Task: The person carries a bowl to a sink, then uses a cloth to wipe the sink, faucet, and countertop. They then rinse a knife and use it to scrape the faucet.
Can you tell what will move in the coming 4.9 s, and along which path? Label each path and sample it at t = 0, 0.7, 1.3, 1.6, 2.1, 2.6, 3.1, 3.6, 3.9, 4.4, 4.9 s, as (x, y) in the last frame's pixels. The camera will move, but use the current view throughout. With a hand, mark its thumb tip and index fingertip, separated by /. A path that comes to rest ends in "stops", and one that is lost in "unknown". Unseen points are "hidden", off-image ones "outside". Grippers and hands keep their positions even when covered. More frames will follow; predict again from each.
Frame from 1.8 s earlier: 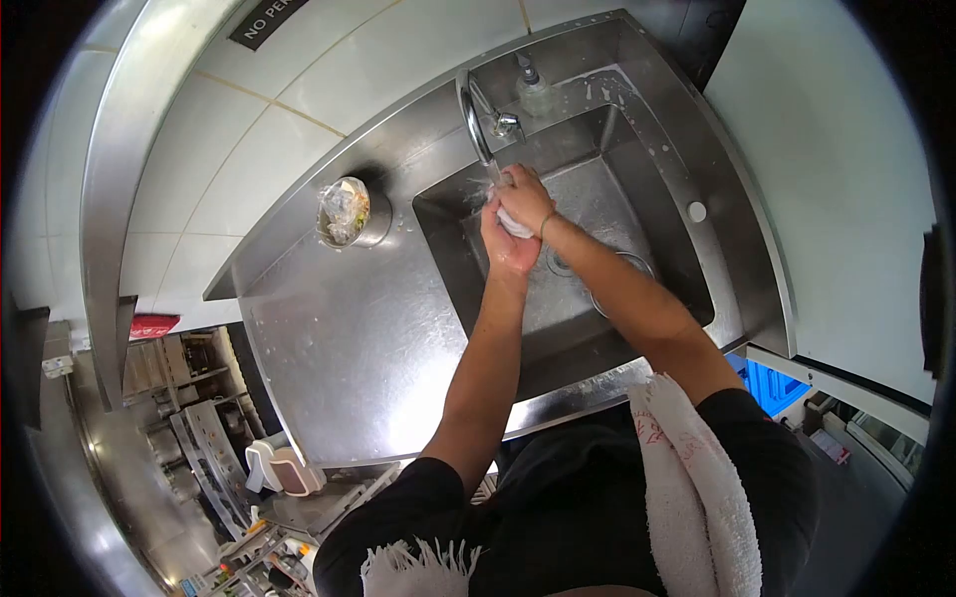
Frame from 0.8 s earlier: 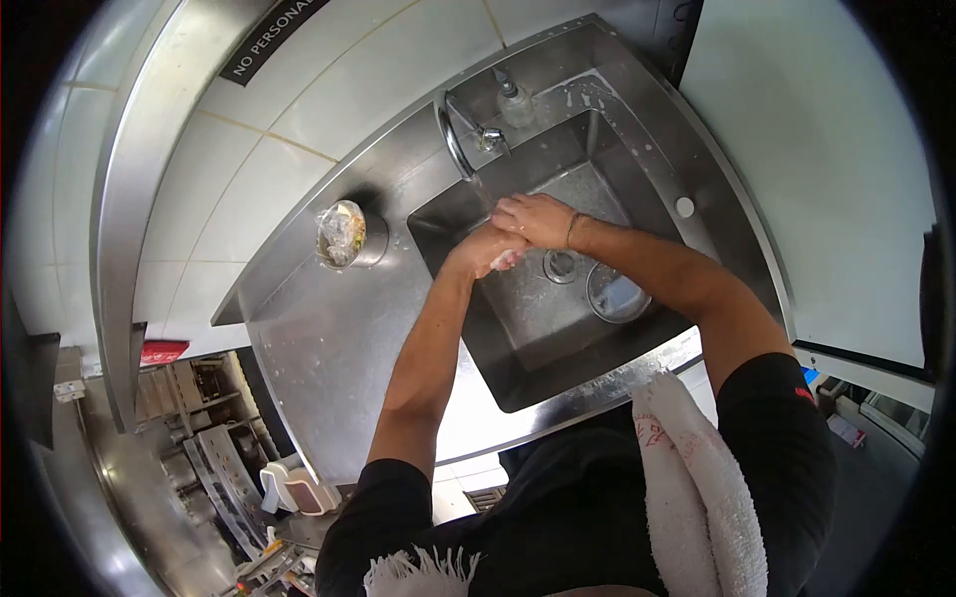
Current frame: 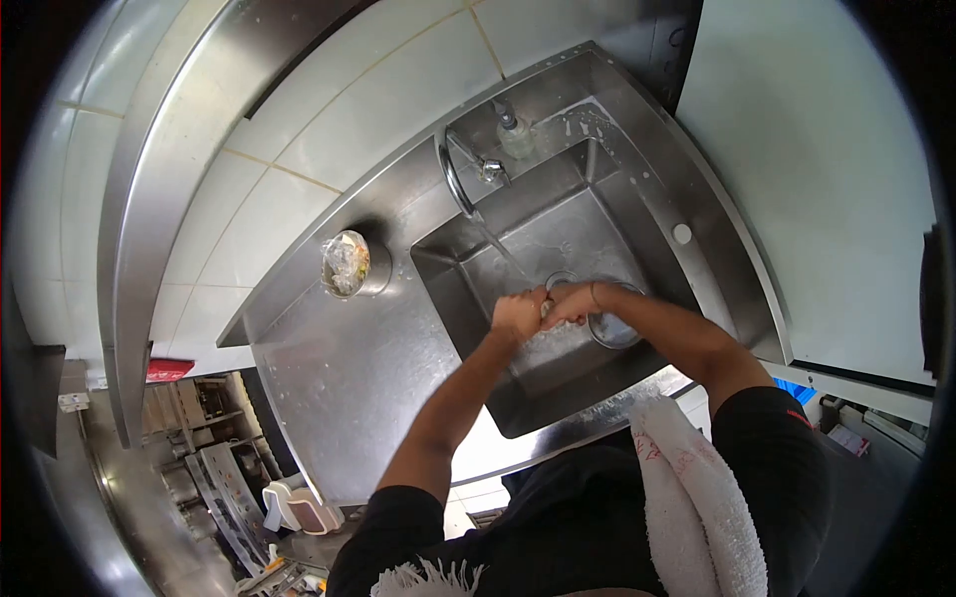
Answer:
white cleaning cloth: (545, 307) (536, 344) (528, 314) (538, 272) (551, 258) (590, 267) (619, 136) (589, 118) (514, 159) (592, 126) (687, 255)
clear soap pump bottle: (514, 134) (546, 146) (610, 253) stops
left hand: (545, 310)/(541, 299) (542, 348)/(530, 334) (541, 316)/(530, 311) (561, 288)/(544, 273) (543, 263)/(544, 248) (603, 243)/(600, 239) (531, 180)/(503, 177) (535, 220)/(514, 205) (492, 302)/(465, 276) (460, 329)/(430, 303) (457, 331)/(429, 306)
right hand: (548, 328)/(554, 325) (531, 168)/(549, 138) (612, 264)/(623, 239) (571, 274)/(571, 269) (561, 241)/(562, 231) (597, 242)/(586, 238) (619, 130)/(629, 106) (571, 127)/(575, 106) (502, 168)/(495, 155) (590, 133)/(591, 117) (678, 266)/(686, 246)

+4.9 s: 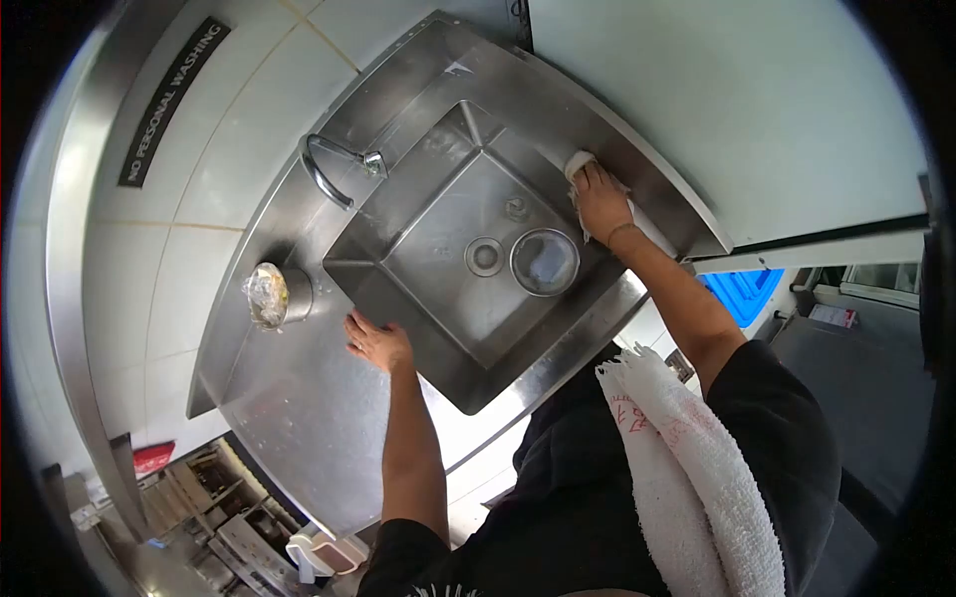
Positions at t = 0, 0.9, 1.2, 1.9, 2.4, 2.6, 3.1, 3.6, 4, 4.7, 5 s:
white cleaning cloth: (586, 179) (472, 56) (441, 54) (621, 180) (462, 70) (465, 69) (600, 176) (476, 74) (419, 54) (380, 88) (417, 50)
left hand: (387, 325)/(352, 311) (384, 340)/(345, 338) stops
right hand: (580, 193)/(582, 171) (483, 45)/(459, 25) (433, 30)/(426, 18) (624, 174)/(602, 153) (457, 74)/(451, 64) (455, 85)/(452, 75) (609, 195)/(594, 185) (475, 73)/(461, 71) (422, 41)/(411, 20) (386, 81)/(372, 68) (407, 57)/(415, 32)

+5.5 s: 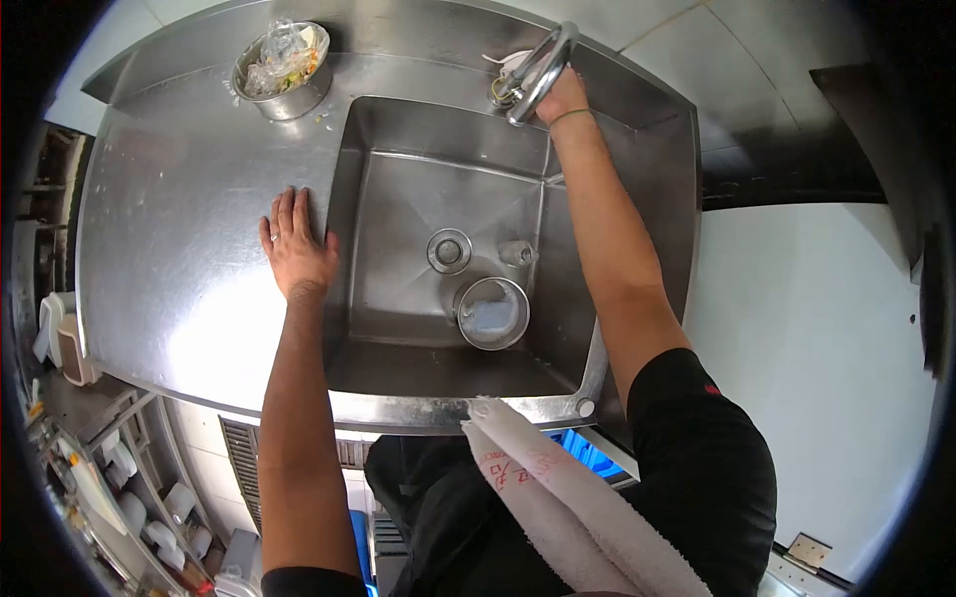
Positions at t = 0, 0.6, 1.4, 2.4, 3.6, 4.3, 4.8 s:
white cleaning cloth: (517, 69) (614, 141) (617, 145) (514, 69) (536, 71) (506, 78) (539, 98)
right hand: (552, 57)/(546, 50) (603, 125)/(621, 130) (611, 143)/(621, 137) (551, 54)/(543, 47) (562, 91)/(523, 69) (496, 81)/(510, 66) (528, 91)/(544, 84)

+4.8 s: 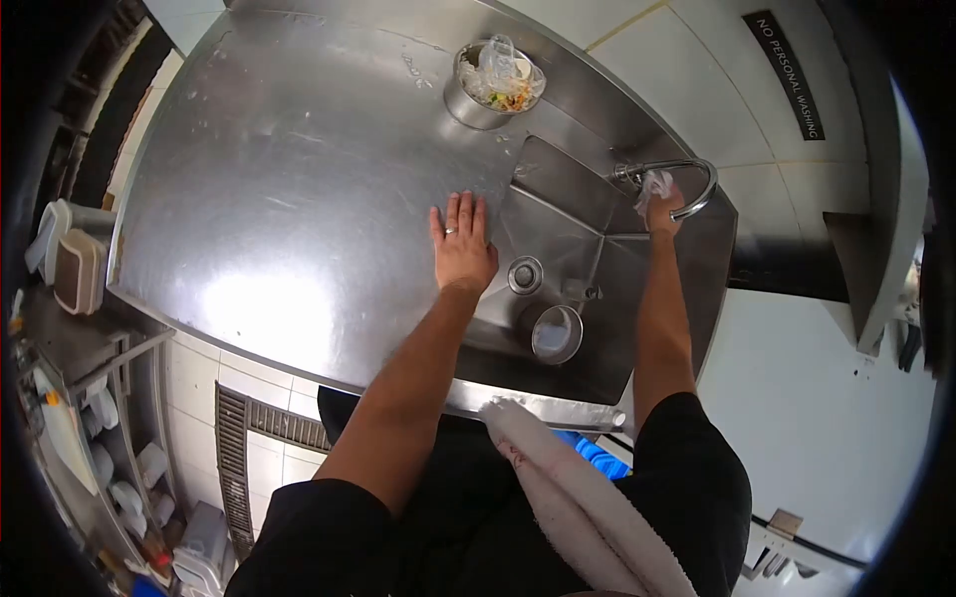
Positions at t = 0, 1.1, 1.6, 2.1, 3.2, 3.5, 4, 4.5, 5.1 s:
white cleaning cloth: (654, 188) (613, 183) (612, 192) (632, 186) (680, 210) (642, 178) (633, 197) (629, 187) (628, 191)
left hand: (488, 246)/(479, 198) (287, 184)/(261, 160) stops
right hand: (650, 181)/(659, 178) (610, 180)/(619, 165) (610, 182)/(622, 171) (636, 197)/(634, 166) (674, 220)/(686, 193) (651, 203)/(643, 167) (637, 207)/(629, 177) (637, 197)/(629, 168) (630, 194)/(628, 157)

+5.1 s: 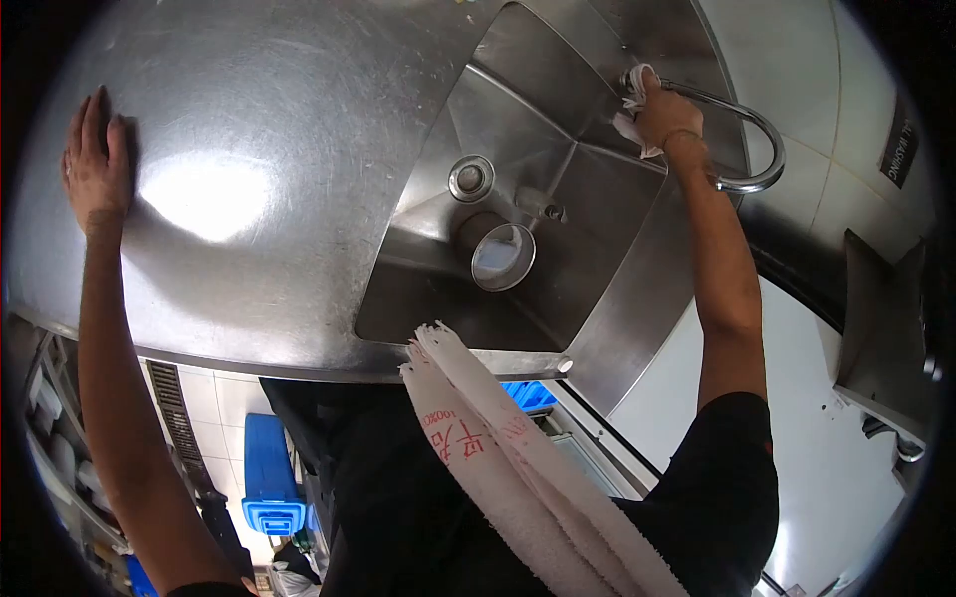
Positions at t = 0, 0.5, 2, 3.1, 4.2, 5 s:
white cleaning cloth: (636, 107) (643, 119) (547, 176) (491, 269) (255, 230) (258, 231)
left hand: (115, 118)/(99, 86) (113, 119)/(97, 87) (113, 118)/(94, 87) (113, 119)/(95, 87) (90, 389)/(78, 388) (154, 454)/(156, 448)
right hand: (639, 112)/(647, 66) (649, 127)/(653, 80) (538, 175)/(561, 131) (482, 261)/(494, 253) (224, 317)/(206, 231) unknown

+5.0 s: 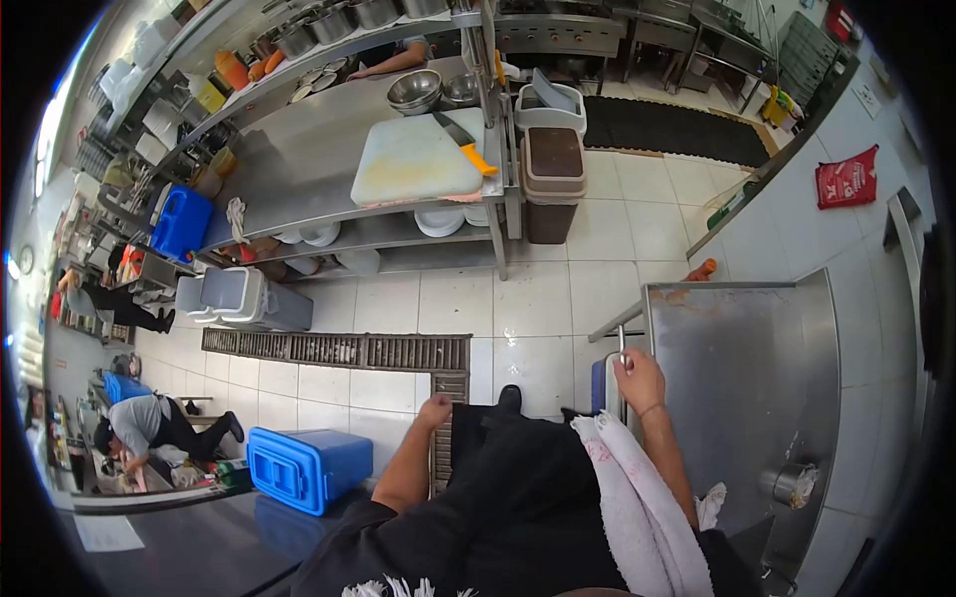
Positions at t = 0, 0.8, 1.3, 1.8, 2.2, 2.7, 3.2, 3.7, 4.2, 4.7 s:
yellow-handled knife: hidden (500, 63) (498, 57) (511, 34) (614, 68) (691, 355) (644, 571) outside outside outside
left hand: (452, 404)/(449, 402) (449, 379)/(449, 388) (445, 325)/(439, 336) (448, 339)/(443, 342) (456, 251)/(456, 260) (644, 274)/(643, 303) (666, 524)/(648, 527) (680, 586)/(666, 587) (743, 570)/(747, 567) (761, 573)/(766, 567)
right hand: (617, 363)/(625, 358) (521, 81)/(525, 81) (495, 69)/(500, 72) (506, 48)/(509, 46) (634, 87)/(635, 81) (684, 393)/(696, 379) outside outside outside outside

